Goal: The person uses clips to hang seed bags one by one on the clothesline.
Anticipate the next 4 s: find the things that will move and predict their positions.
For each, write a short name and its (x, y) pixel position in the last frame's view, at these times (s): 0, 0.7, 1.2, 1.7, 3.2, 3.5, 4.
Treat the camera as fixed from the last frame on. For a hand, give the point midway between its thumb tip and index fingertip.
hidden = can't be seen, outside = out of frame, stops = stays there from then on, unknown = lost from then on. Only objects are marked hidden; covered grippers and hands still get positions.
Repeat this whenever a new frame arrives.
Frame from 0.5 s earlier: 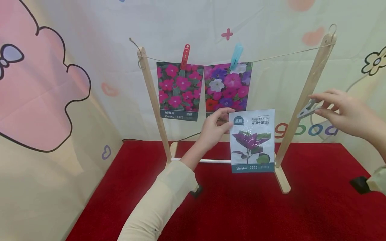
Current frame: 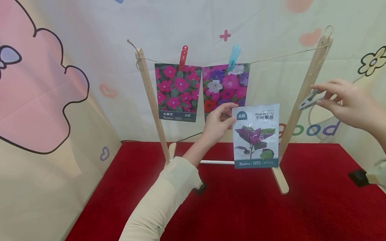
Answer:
white seed bag with purple leaves: (256, 136) (260, 130) (264, 124) (267, 118) (272, 99) (276, 97) (277, 94)
gray clothes clip: (311, 100) (307, 87) (307, 79) (307, 68) (306, 46) (303, 44) (300, 41)
left hand: (236, 113) (240, 107) (243, 101) (246, 95) (249, 78) (252, 76) (253, 72)
right hand: (309, 99) (305, 87) (305, 79) (306, 68) (306, 46) (304, 44) (301, 40)

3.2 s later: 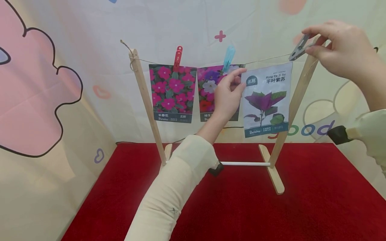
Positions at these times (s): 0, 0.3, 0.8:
gray clothes clip: (300, 48) (297, 45) (294, 43)

